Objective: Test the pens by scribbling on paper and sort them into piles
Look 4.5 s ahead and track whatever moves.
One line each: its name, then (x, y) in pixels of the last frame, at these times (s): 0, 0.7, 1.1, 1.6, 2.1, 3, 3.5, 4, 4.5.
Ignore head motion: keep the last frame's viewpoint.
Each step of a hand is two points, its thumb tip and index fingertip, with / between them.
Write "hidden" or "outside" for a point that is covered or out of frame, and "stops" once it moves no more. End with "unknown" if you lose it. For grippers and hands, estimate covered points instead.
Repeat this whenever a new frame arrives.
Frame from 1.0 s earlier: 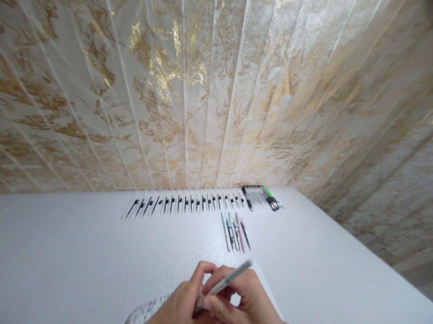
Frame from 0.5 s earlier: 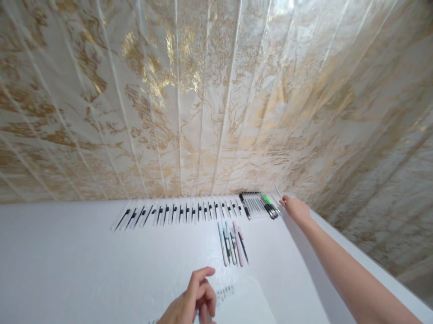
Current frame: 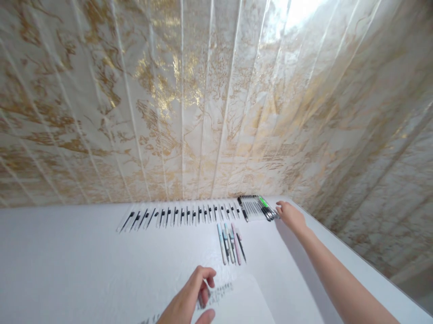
light blue pen: (221, 244) (218, 250) (197, 268) (187, 281) (187, 280) (172, 256) (171, 255) (175, 258) (178, 259)
black ink refill: (225, 248) (221, 253) (202, 265) (193, 277) (197, 276) (214, 249) (215, 250) (217, 249) (193, 252)
left hand: (201, 314)/(212, 281) (211, 249)/(229, 243) (189, 268)/(200, 268) (179, 281)/(185, 283) (184, 277)/(185, 284) (172, 256)/(174, 263) (172, 256)/(174, 262) (175, 258)/(177, 265) (177, 262)/(181, 263)
right hand: (273, 205)/(272, 202) (239, 269)/(232, 259) (243, 258)/(229, 254) (239, 248)/(227, 247) (213, 274)/(206, 272) (238, 243)/(237, 249) (239, 241)/(240, 249) (244, 239)/(241, 245) (234, 250)/(229, 255)

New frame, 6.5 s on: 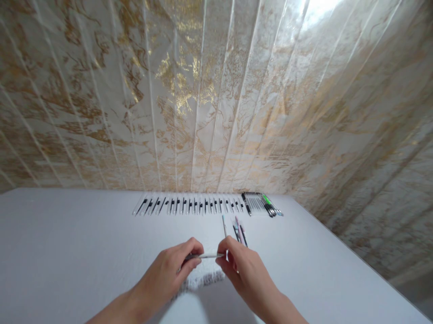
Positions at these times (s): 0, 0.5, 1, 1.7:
left hand: (199, 258)/(199, 263) (199, 259)/(201, 264) (198, 256)/(200, 261) (198, 253)/(204, 249)
right hand: (218, 257)/(219, 258) (220, 253)/(222, 263) (223, 256)/(222, 259) (224, 269)/(220, 274)

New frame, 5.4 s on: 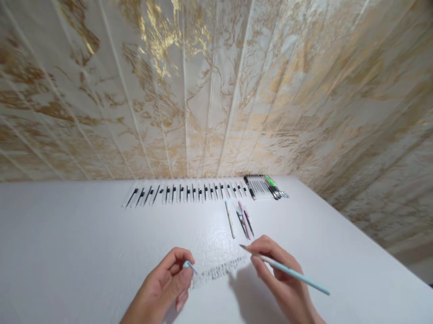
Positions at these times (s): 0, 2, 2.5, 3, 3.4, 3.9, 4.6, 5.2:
white pen with teal end: (229, 220) (229, 220) (226, 221) (184, 201) (170, 201) (166, 203) (169, 207) (170, 206)
black ink refill: (242, 224) (242, 224) (241, 221) (238, 221) (226, 222) (210, 227) (208, 224) (209, 223)
left hand: (191, 267)/(193, 269) (214, 263)/(224, 261) (218, 230)/(220, 224) (189, 212)/(189, 214) (183, 206)/(181, 210) (174, 201)/(177, 205) (179, 201)/(180, 208) (180, 202)/(179, 209)
right hand: (253, 257)/(247, 257) (256, 202)/(255, 204) (249, 223)/(245, 222) (247, 226)/(247, 224) (239, 230)/(237, 231) (232, 231)/(225, 233) (230, 229)/(225, 232) (232, 226)/(227, 229)

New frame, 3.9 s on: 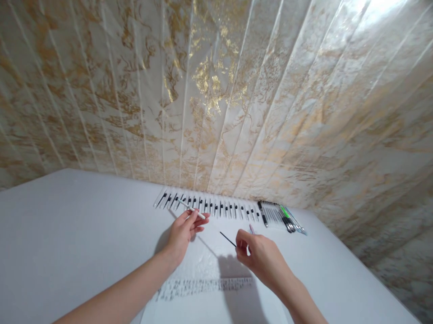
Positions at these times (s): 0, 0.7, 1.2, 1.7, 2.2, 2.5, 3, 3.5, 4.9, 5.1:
white pen with teal end: (194, 211) (195, 214) (196, 214) (208, 226) (203, 223) (205, 226) (206, 227) (209, 231) (223, 236) (281, 273)
black ink refill: (228, 239) (227, 236) (228, 235) (228, 232) (222, 226) (224, 231) (225, 232) hidden hidden hidden
left hand: (201, 210)/(200, 214) (204, 211)/(203, 217) (205, 212)/(202, 218) (222, 226)/(218, 226) (214, 224)/(212, 223) (218, 228)/(216, 226) (220, 228)/(217, 231) (224, 234)/(222, 232) (231, 248)/(226, 245) (231, 279)/(242, 284)
right hand: (244, 250)/(238, 251) (243, 248)/(239, 250) (245, 245)/(241, 247) (238, 231)/(237, 235) (261, 246)/(257, 247) (254, 241)/(249, 242) (235, 236)/(234, 237) (234, 229)/(233, 243) (231, 247)/(233, 258) (252, 266)/(251, 271)

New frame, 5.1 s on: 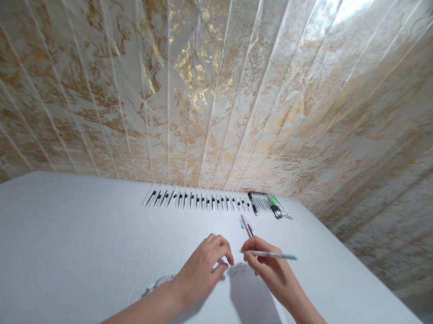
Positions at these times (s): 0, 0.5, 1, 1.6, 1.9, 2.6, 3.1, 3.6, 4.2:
white pen with teal end: (269, 255) (273, 264) (273, 264) (274, 264) (274, 263) (275, 263) (286, 262) (299, 266) (320, 276)
pale teal pen cap: (242, 223) (242, 223) (242, 223) (242, 223) (242, 223) (242, 223) (242, 223) (243, 224) (220, 246)
left hand: (224, 266)/(234, 269) (218, 271)/(235, 274) (218, 270)/(235, 272) (219, 271)/(235, 274) (218, 271)/(234, 274) (217, 271)/(234, 273) (217, 272)/(234, 274) (239, 227)/(247, 225) (214, 246)/(218, 247)
right hand: (243, 252)/(242, 256) (252, 265)/(256, 272) (252, 266)/(254, 274) (253, 268)/(256, 274) (252, 267)/(257, 275) (254, 268)/(258, 275) (261, 257)/(262, 267) (261, 253)/(259, 260) (280, 253)/(275, 251)

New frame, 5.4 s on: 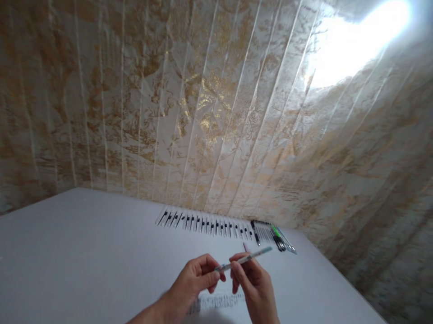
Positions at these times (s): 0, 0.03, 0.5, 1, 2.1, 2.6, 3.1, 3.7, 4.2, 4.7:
white pen with teal end: (245, 258) (244, 259) (285, 222) (285, 237) (293, 241) (293, 241) (293, 241) (293, 241) hidden hidden
pink pen: (246, 248) (246, 248) (246, 248) (246, 248) (221, 283) (222, 284) (218, 286) (218, 270) (213, 260) (214, 256)
black ink refill: (255, 265) (255, 265) (255, 265) (255, 265) (222, 285) (225, 287) (219, 288) (236, 267) (249, 259) (249, 257)
left hand: (225, 273)/(221, 275) (227, 275)/(222, 279) (213, 302)/(227, 289) unknown
right hand: (231, 263)/(228, 266) (231, 264)/(227, 267) (276, 227)/(275, 229) (285, 236)/(286, 234) (240, 264)/(234, 259) (261, 269)/(252, 269) (236, 293)/(232, 291) (256, 272)/(252, 274) (270, 258)/(268, 264) (268, 258)/(267, 265)

